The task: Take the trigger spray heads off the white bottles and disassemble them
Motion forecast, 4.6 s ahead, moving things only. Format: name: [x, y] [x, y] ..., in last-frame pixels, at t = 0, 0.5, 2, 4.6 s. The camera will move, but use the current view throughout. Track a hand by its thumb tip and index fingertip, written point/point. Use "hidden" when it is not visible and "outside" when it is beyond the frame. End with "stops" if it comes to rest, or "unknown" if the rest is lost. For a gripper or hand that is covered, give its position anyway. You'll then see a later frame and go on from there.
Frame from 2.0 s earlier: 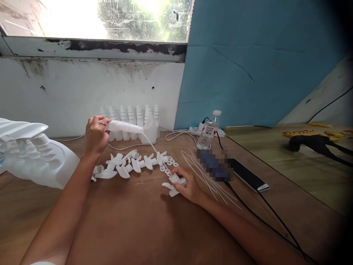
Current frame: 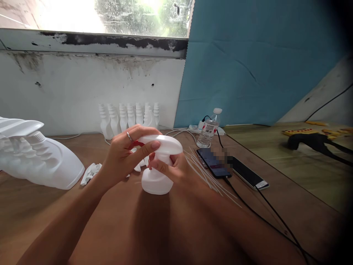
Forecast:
white plastic bottle: [157, 178] [160, 178] [165, 182] [14, 186]
left hand: [158, 145]/[159, 139] [159, 143]/[159, 138] [159, 188]/[156, 168] [68, 203]/[73, 199]
right hand: [155, 162]/[154, 158] [153, 158]/[155, 152] [152, 159]/[158, 161] [172, 176]/[166, 170]

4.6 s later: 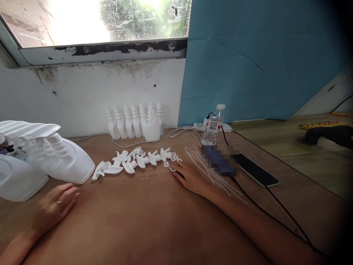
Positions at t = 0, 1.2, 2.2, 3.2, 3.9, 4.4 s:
white trigger spray head: [99, 171] [155, 182] [159, 189] stops
small white ring gasket: [172, 169] [172, 168] [167, 188] hidden hidden hidden
left hand: [82, 195]/[86, 191] [150, 187]/[150, 185] [159, 196]/[162, 185] [158, 195]/[160, 182] [157, 196]/[164, 191] [157, 195]/[162, 191]
right hand: [175, 172]/[169, 167] [174, 171]/[173, 167] [167, 195]/[165, 189] [168, 189]/[162, 184] [163, 192]/[161, 186] [167, 187]/[160, 182]

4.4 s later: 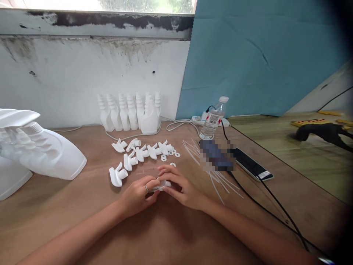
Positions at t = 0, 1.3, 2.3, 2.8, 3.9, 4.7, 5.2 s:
white trigger spray head: [160, 185] [159, 184] [159, 184] [159, 184] [159, 186] [156, 186] [170, 167]
thin plastic dip tube: hidden [182, 161] [202, 156] [204, 156] [171, 141] [166, 146] [175, 126]
left hand: [155, 191]/[161, 187] [155, 191]/[161, 175] [155, 191]/[164, 175] [156, 192]/[164, 175] [155, 192]/[164, 175] [147, 150]/[151, 144] [145, 127]/[141, 122]
right hand: [166, 184]/[160, 178] [181, 171]/[182, 172] [182, 167]/[174, 171] [178, 169]/[171, 173] [161, 176]/[163, 179] [161, 190]/[160, 184] [171, 172]/[175, 160]

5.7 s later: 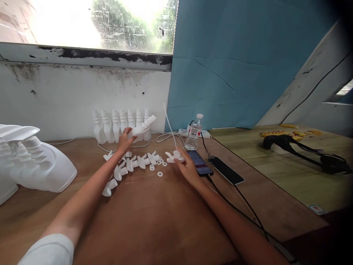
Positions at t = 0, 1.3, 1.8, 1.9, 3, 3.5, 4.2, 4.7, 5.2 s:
white plastic bottle: [140, 130] [118, 134] [113, 132] [111, 132] [138, 173] [132, 181] stops
white trigger spray head: [175, 156] [181, 153] [182, 153] [182, 153] [145, 137] [141, 147] [138, 143] [135, 141] [134, 143]
thin plastic dip tube: [170, 127] [160, 143] [157, 142] [157, 142] hidden hidden hidden hidden hidden
left hand: [136, 137]/[132, 130] [106, 135]/[110, 127] [101, 134]/[105, 126] [100, 134]/[105, 126] [135, 179]/[145, 163] [145, 172]/[150, 133] [143, 169]/[141, 126] [130, 146]/[133, 135] [126, 146]/[131, 138]
right hand: [176, 158]/[175, 148] [185, 156]/[180, 149] [186, 156]/[181, 150] [186, 156]/[182, 149] [150, 140]/[149, 124] [148, 145]/[143, 133] [140, 165]/[132, 156] [134, 158]/[132, 154] [130, 158]/[129, 158]

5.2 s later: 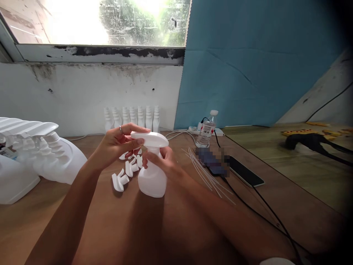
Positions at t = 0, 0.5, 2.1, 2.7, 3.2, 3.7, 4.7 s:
white plastic bottle: [152, 179] [150, 182] [161, 186] [130, 206] [71, 191] [37, 183] [37, 183]
white trigger spray head: [151, 140] [149, 143] [149, 145] [105, 168] hidden hidden hidden
white trigger spray head: [119, 182] [119, 182] [119, 182] [119, 182] [119, 182] [119, 182] [161, 186]
small white ring gasket: [171, 172] [171, 172] [171, 172] [171, 172] [171, 172] [171, 172] [164, 181]
left hand: [143, 142]/[147, 134] [141, 145]/[147, 136] [144, 171]/[143, 148] [113, 216]/[111, 195] unknown
right hand: [147, 154]/[144, 155] [143, 157]/[142, 156] [144, 169]/[139, 158] [139, 198]/[130, 167] [172, 175]/[165, 173] [175, 169]/[171, 168] [164, 183]/[160, 178]

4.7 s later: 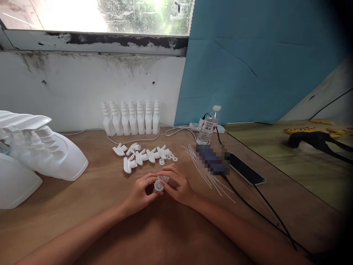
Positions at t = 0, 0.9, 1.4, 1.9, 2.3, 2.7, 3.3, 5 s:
white trigger spray head: [159, 184] [157, 187] [154, 189] [156, 186] [156, 188] [156, 186] [157, 188] [164, 183]
thin plastic dip tube: hidden hidden hidden hidden hidden [190, 147] [187, 162] [159, 144]
left hand: [161, 192]/[163, 182] [157, 193]/[159, 186] [155, 190]/[154, 191] [156, 193]/[158, 190] [157, 195]/[159, 185] [159, 195]/[162, 185] [159, 195]/[163, 185] [113, 124]/[109, 121]
right hand: [163, 180]/[158, 175] [161, 191]/[157, 189] [159, 190]/[150, 183] [192, 160]/[192, 163] [198, 164]/[199, 167] [179, 162]/[179, 161] [162, 180]/[159, 182] [163, 186]/[164, 176]

